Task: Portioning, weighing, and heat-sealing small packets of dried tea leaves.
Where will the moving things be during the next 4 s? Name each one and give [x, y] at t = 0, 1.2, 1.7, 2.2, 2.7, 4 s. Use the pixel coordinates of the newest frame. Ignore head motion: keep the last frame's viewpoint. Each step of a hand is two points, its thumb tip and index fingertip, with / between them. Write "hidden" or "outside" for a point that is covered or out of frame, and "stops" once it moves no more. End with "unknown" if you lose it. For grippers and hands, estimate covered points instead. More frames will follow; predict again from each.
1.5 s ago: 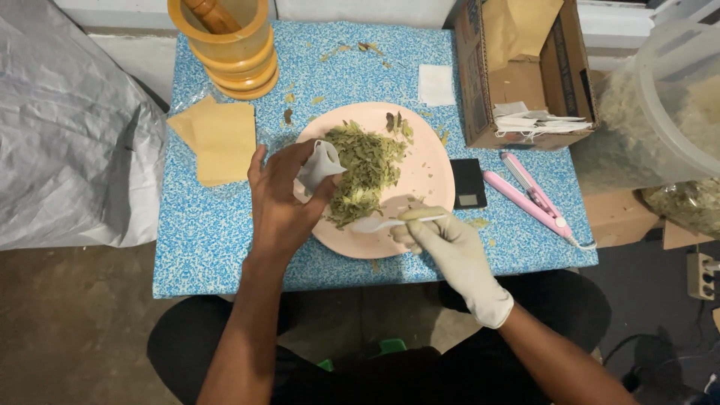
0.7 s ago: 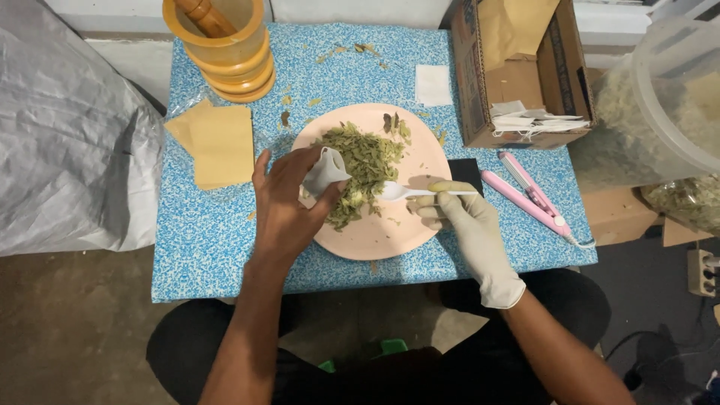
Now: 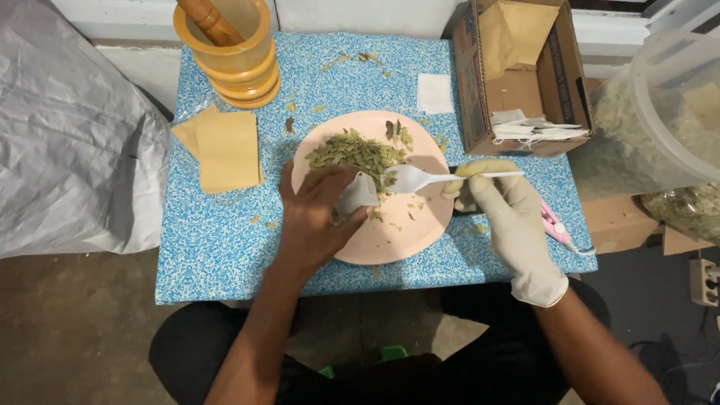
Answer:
white tea bag pouch: [358, 194] [328, 177] [337, 181] [352, 189] [354, 193] [342, 182]
white plastic spoon: [441, 178] [425, 199] [423, 193] [444, 181] [410, 191] [396, 199]
left hand: [373, 206]/[357, 173] [344, 186]/[322, 154] [352, 192]/[334, 161] [367, 200]/[349, 170] [373, 204]/[355, 173] [353, 191]/[336, 163]
right hand: [472, 176]/[461, 172] [444, 198]/[434, 194] [445, 191]/[433, 189] [477, 183]/[467, 176] [431, 200]/[419, 195] [498, 184]/[491, 176]

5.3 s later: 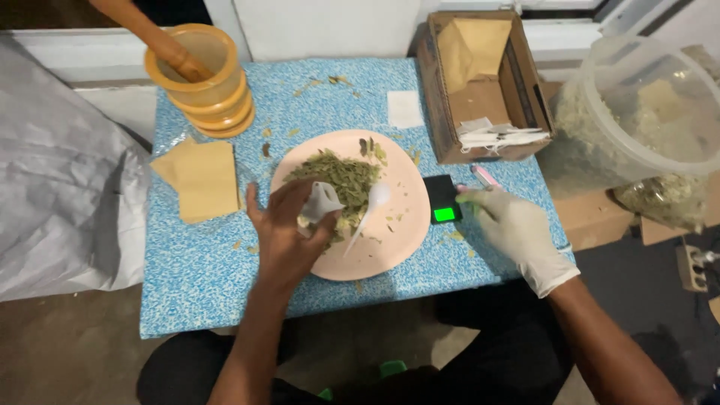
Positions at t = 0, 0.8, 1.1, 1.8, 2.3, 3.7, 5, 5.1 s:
white tea bag pouch: [322, 201] [350, 212] [351, 211] [355, 217] [335, 206] [334, 209] [439, 187] [441, 189]
white plastic spoon: [369, 214] [382, 201] [378, 200] [376, 202] [364, 207] stops
pink plate of dried leaves: [350, 204] [350, 204] [350, 204] [350, 204] [350, 204] [336, 198] stops
left hand: [338, 213]/[315, 187] [366, 220]/[348, 189] [366, 217]/[350, 188] [369, 220]/[357, 195] [352, 211]/[331, 189] [350, 215]/[328, 189] [365, 228]/[343, 178] [365, 226]/[344, 177]
right hand: [473, 207]/[454, 198] [377, 231]/[381, 212] [373, 229]/[374, 209] [379, 218]/[379, 205] [466, 194]/[485, 166] [386, 252]/[384, 240] [459, 175]/[463, 178] [466, 174]/[471, 172]

